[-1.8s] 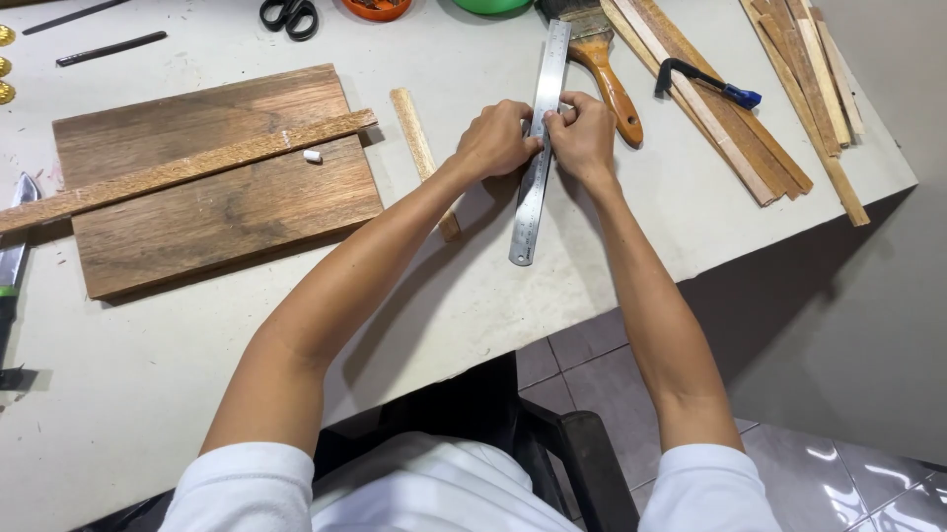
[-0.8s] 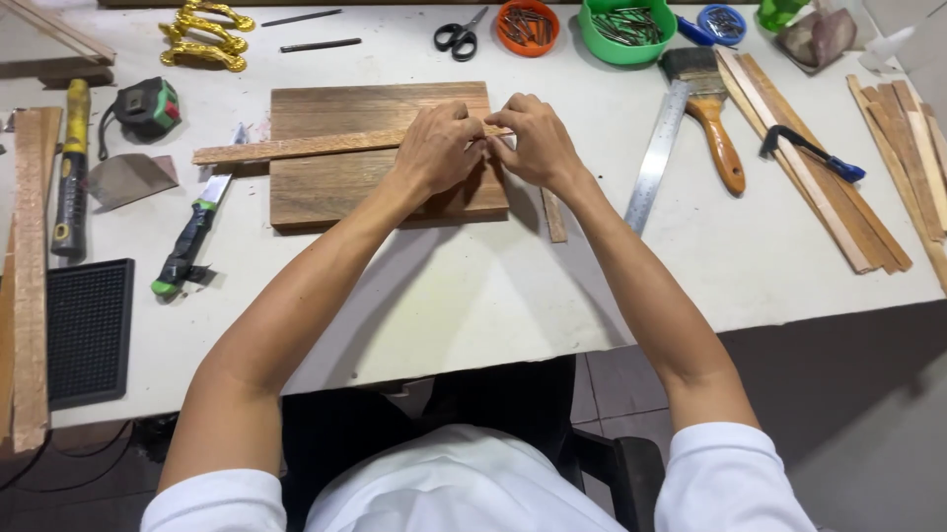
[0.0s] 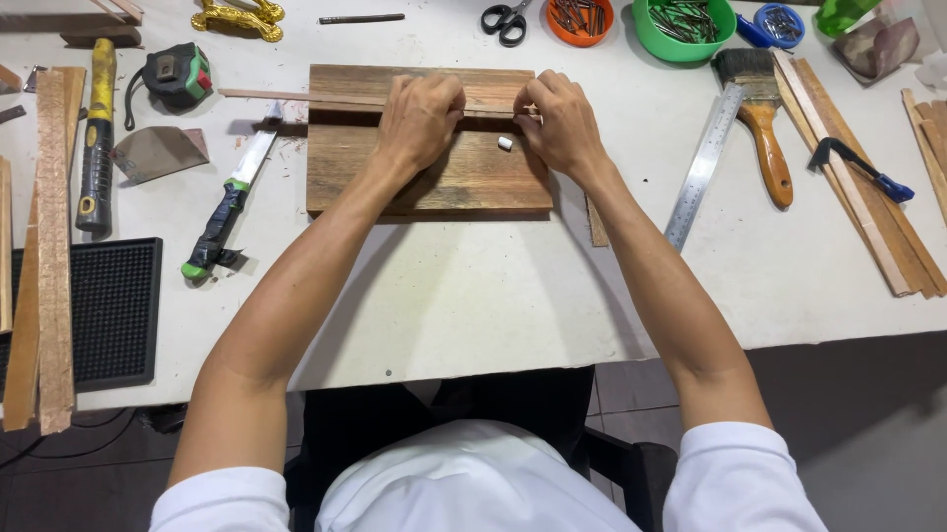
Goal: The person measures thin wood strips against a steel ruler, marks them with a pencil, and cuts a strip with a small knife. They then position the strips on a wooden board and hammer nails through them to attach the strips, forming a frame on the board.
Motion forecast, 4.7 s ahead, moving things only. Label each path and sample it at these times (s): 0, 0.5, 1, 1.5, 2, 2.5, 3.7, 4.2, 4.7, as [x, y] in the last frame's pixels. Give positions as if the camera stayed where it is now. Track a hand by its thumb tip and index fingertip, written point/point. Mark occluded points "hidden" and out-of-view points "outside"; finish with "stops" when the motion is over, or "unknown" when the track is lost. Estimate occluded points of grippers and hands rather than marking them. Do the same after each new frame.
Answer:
long thin wood strip: [377, 102] [378, 94] [365, 95] [360, 109] [360, 109] [360, 109] [360, 109] [369, 84] [358, 97]
folded piece of sandpaper: [160, 152] [160, 152] [160, 152] [160, 152] [195, 153] [176, 138] [472, 89] [464, 108] [461, 108]
left hand: [455, 105]/[452, 110] [454, 100]/[452, 100] [452, 107]/[443, 95] [267, 156]/[240, 158] [147, 167]/[124, 124] [141, 171]/[119, 126] [454, 79]/[458, 83] [441, 101]/[463, 90] [442, 108]/[462, 94]
right hand: [519, 118]/[524, 110] [511, 104]/[519, 99] [507, 96]/[507, 85] [294, 131]/[289, 113] [182, 176]/[146, 117] [177, 163]/[160, 133] [485, 96]/[481, 87] [494, 102]/[498, 89] [473, 105]/[477, 92]

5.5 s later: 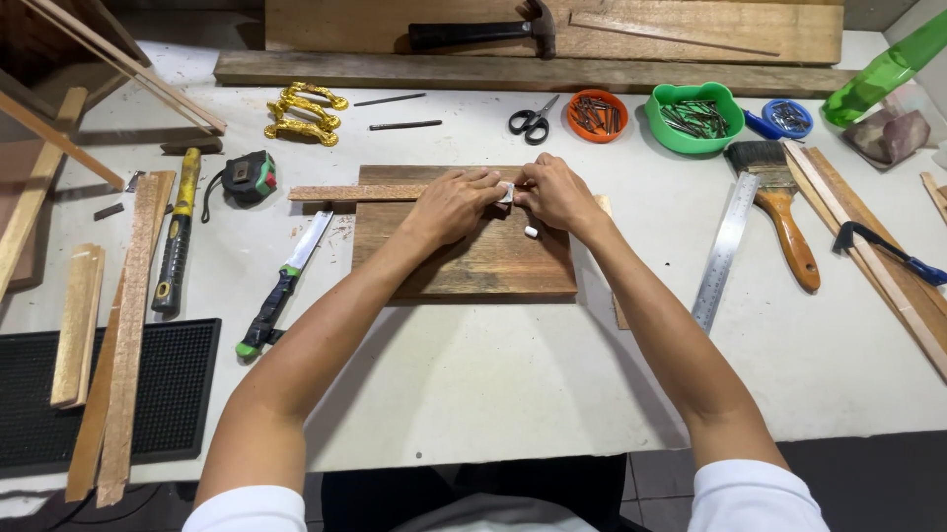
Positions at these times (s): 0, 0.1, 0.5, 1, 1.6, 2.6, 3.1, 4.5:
long thin wood strip: [414, 194] [414, 193] [414, 188] [412, 167] [437, 198] [445, 184] [446, 188] [447, 179]
folded piece of sandpaper: [502, 194] [493, 197] [473, 194] [463, 198] [445, 226] [449, 222] [454, 190] [451, 233]
left hand: [484, 199]/[503, 187] [476, 201]/[496, 191] [458, 205]/[476, 189] [453, 204]/[468, 185] [437, 235]/[447, 208] [446, 230]/[448, 215] [449, 202]/[453, 192] [452, 242]/[445, 234]
right hand: [515, 199]/[521, 184] [515, 200]/[521, 187] [521, 194]/[519, 178] [496, 229]/[503, 222] [448, 249]/[471, 259] [457, 270]/[457, 174] [454, 279]/[463, 173] [458, 270]/[456, 171]

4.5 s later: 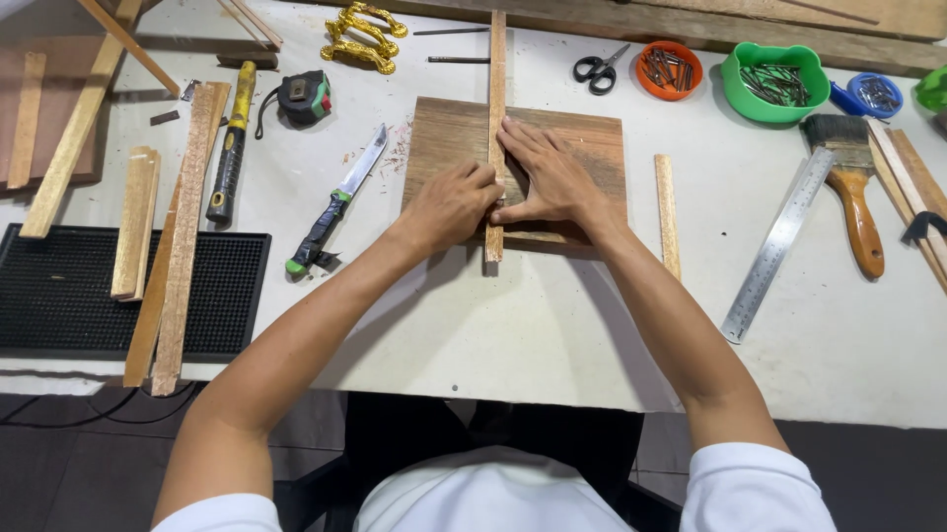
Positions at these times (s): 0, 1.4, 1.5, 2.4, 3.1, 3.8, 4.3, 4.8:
long thin wood strip: [497, 133] [505, 139] [507, 136] [519, 106] [515, 81] [517, 95] [523, 103] [524, 93]
folded piece of sandpaper: [496, 189] [510, 198] [511, 181] [502, 157] [508, 139] [516, 179] [518, 182] [526, 121]
left hand: [494, 200]/[487, 192] [507, 213]/[501, 197] [505, 197]/[507, 182] [494, 198]/[505, 148] [508, 197]/[503, 142] [499, 185]/[504, 173] [509, 192]/[509, 184] [524, 121]/[518, 118]
right hand: [497, 229]/[503, 129] [501, 230]/[505, 139] [502, 229]/[508, 138] [510, 246]/[517, 143] [514, 206]/[518, 125] [533, 196]/[525, 166] [524, 194]/[528, 191] [535, 131]/[535, 128]

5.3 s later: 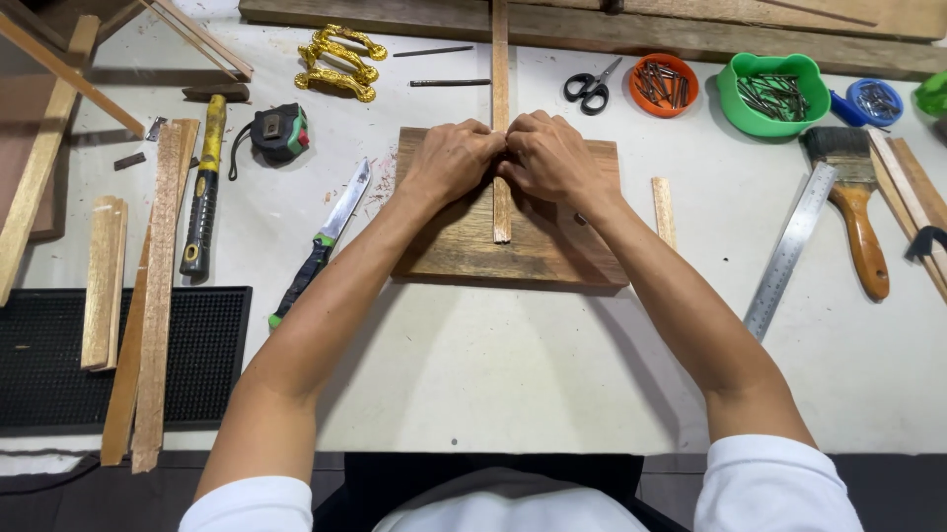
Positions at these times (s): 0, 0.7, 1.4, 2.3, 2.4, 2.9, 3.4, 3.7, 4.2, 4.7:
long thin wood strip: [500, 109] [492, 115] [496, 106] [488, 111] [485, 103] [486, 92] [494, 99] [492, 103] [482, 169] [480, 195]
folded piece of sandpaper: [502, 143] [500, 213] [495, 71] [498, 210] [494, 223] [489, 148] [490, 42] [488, 64] [486, 171] [478, 205]
left hand: [502, 150]/[497, 148] [494, 198]/[481, 194] [493, 105]/[490, 102] [488, 188]/[482, 188] [486, 199]/[475, 203] [489, 167]/[477, 162] [489, 96]/[486, 91] [489, 100]/[483, 97] [482, 163]/[474, 161] [481, 192]/[474, 188]
right hand: [496, 175]/[511, 152] [507, 201]/[510, 197] [509, 112]/[511, 108] [494, 214]/[505, 194] [498, 212]/[503, 203] [502, 169]/[503, 162] [504, 97]/[503, 95] [504, 108]/[499, 106] [496, 172]/[498, 168] [483, 203]/[491, 196]

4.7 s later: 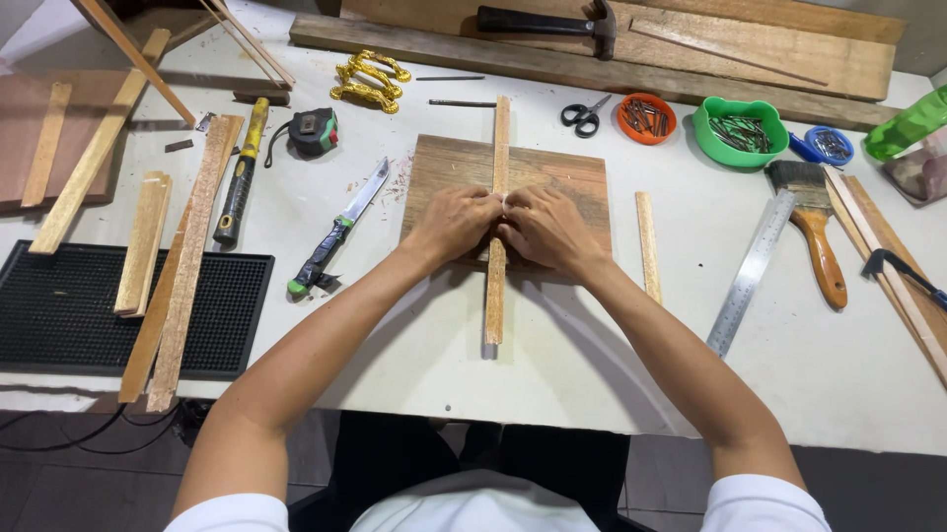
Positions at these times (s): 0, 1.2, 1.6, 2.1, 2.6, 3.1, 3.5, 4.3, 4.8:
long thin wood strip: [499, 216] [514, 173] [509, 168] [512, 172] [513, 170] [511, 151] [507, 153] [471, 134] [472, 172]
folded piece of sandpaper: [500, 204] [511, 154] [502, 200] [472, 186] [453, 181] stops
left hand: [500, 213]/[494, 210] [501, 176]/[494, 167] [493, 210]/[491, 208] [484, 209]/[472, 197] [508, 232]/[489, 228] [504, 187]/[496, 174] [501, 185]/[496, 188] [511, 152]/[511, 136] [497, 167]/[494, 161]
right hand: [501, 223]/[509, 218] [503, 213]/[530, 143] [498, 264]/[510, 180] [529, 215]/[520, 195] [525, 222]/[517, 202] [516, 193]/[508, 167] [508, 169]/[513, 143] [587, 168]/[579, 146] [574, 191]/[573, 169]

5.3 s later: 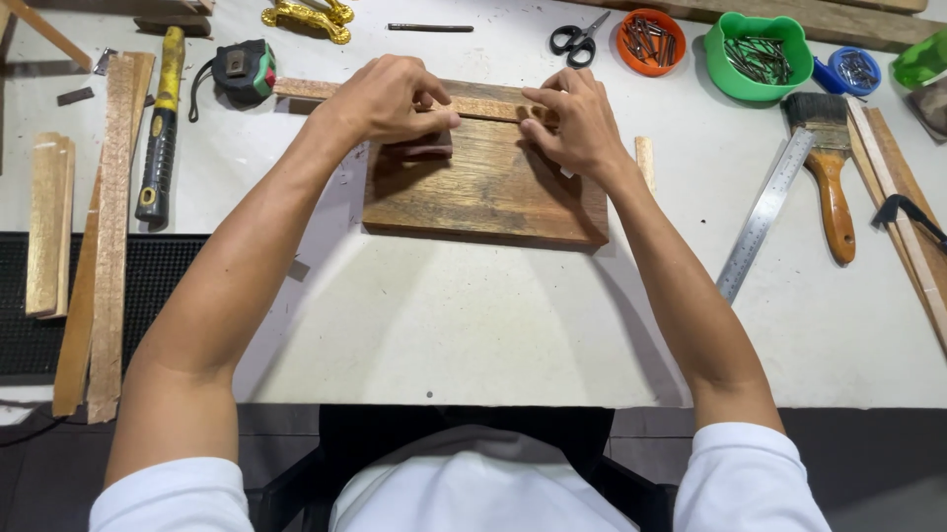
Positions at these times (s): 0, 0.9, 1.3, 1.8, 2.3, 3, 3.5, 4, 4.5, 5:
folded piece of sandpaper: [420, 139] [316, 145] [230, 159] [233, 188] [223, 206] stops
short pale wood strip: [46, 225] [46, 225] [46, 225] [46, 225] [46, 225] [32, 229] [37, 231] [33, 233] [191, 163] [442, 152]
left hand: [451, 112]/[441, 108] [334, 138]/[324, 134] [257, 167]/[247, 159] [259, 199]/[240, 178] [144, 221]/[119, 196] outside [23, 209]/outside [8, 200]/outside [191, 150]/[185, 141] [467, 146]/[455, 116]
right hand: [525, 123]/[528, 96] [378, 140]/[371, 136] [294, 197]/[278, 148] [287, 200]/[283, 162] [179, 190]/[147, 154] [34, 212]/[6, 178] [8, 219]/[2, 182] [31, 210]/outside [213, 168]/[161, 114] [475, 164]/[463, 109]

